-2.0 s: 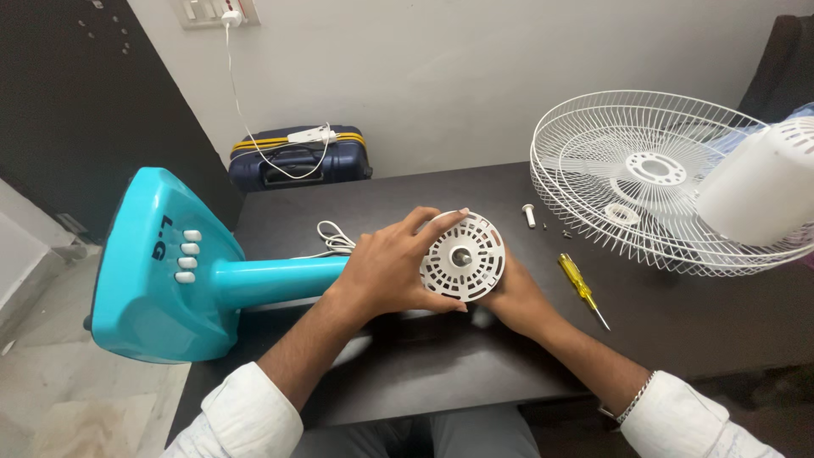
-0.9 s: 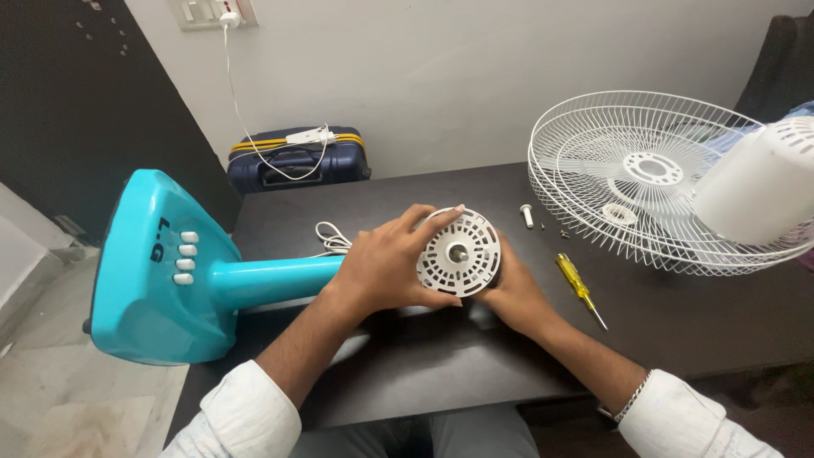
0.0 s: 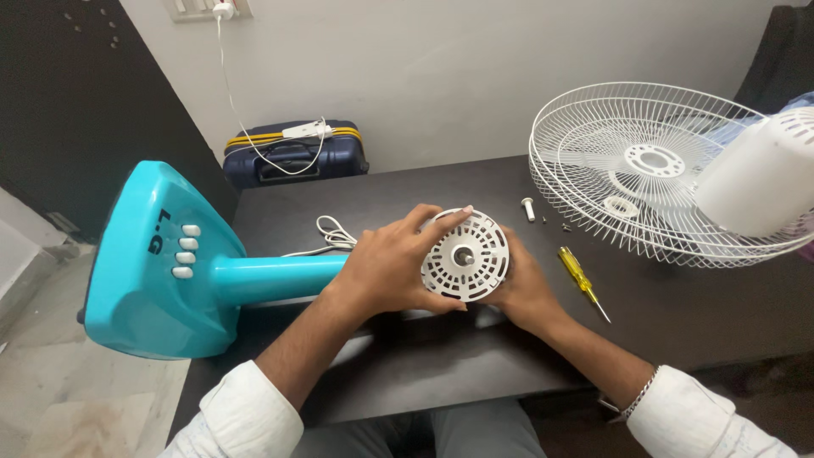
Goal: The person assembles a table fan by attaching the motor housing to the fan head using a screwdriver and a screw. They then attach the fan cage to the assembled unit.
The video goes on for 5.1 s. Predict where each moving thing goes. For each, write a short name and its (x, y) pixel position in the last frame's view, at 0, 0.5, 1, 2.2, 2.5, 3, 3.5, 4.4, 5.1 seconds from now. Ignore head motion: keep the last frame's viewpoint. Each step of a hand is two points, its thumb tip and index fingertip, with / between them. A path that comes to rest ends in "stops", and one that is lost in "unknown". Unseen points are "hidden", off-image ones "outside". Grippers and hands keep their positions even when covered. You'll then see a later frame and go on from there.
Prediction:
small dark screw: (544, 220) (544, 220) (544, 220) hidden hidden (531, 231) (517, 226) (454, 230) (451, 230)
right hand: (466, 297)/(481, 230) (468, 297)/(485, 224) (498, 283)/(501, 238) (553, 228)/(552, 234) (551, 231)/(552, 236) (528, 246)/(543, 231) (525, 237)/(522, 224) (463, 243)/(461, 226) (459, 238)/(460, 227)

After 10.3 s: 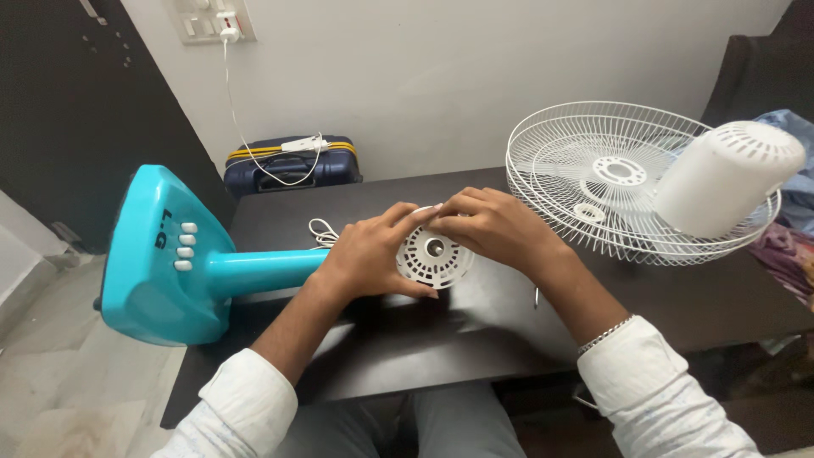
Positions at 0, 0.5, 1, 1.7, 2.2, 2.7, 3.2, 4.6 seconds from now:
teal table fan body: (218, 266) (216, 278) stops
right hand: (448, 234)/(432, 226) (433, 239)/(433, 227) (434, 239)/(433, 225) (432, 238)/(438, 223) (432, 236)/(437, 225) (512, 207)/(521, 200) (557, 248)/(554, 239) (542, 260)/(535, 236)

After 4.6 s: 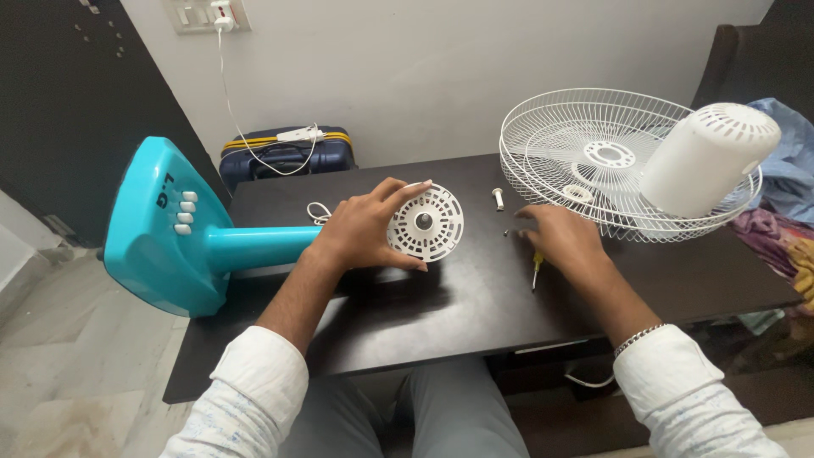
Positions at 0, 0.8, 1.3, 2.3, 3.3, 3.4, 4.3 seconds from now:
small dark screw: (506, 233) (499, 238) (494, 251) (399, 248) (363, 244) (365, 244) (369, 242)
right hand: (526, 236)/(520, 214) (508, 235)/(505, 235) (510, 254)/(505, 245) (451, 254)/(454, 241) (426, 254)/(432, 246) stops

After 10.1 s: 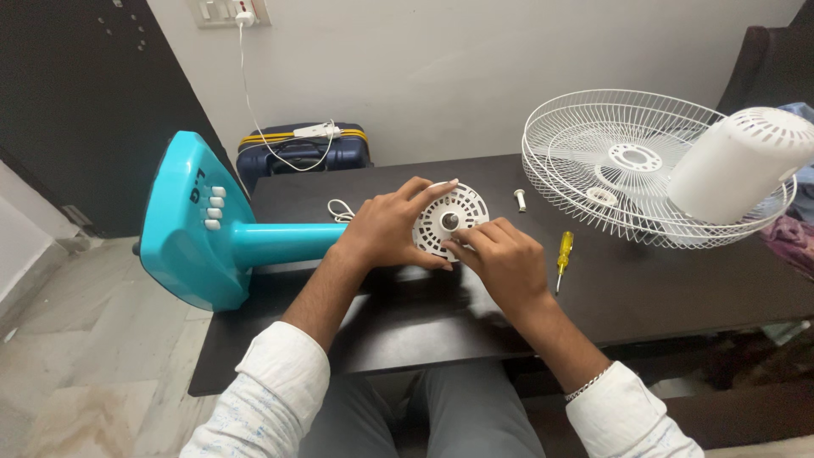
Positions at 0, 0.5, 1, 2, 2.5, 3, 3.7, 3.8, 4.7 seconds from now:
right hand: (446, 245)/(459, 235) (452, 246)/(463, 242) (454, 247)/(457, 238) (454, 251)/(456, 237) (457, 251)/(457, 239) (454, 257)/(454, 244) (457, 261)/(459, 249) (456, 260)/(461, 250) (483, 232)/(496, 234)

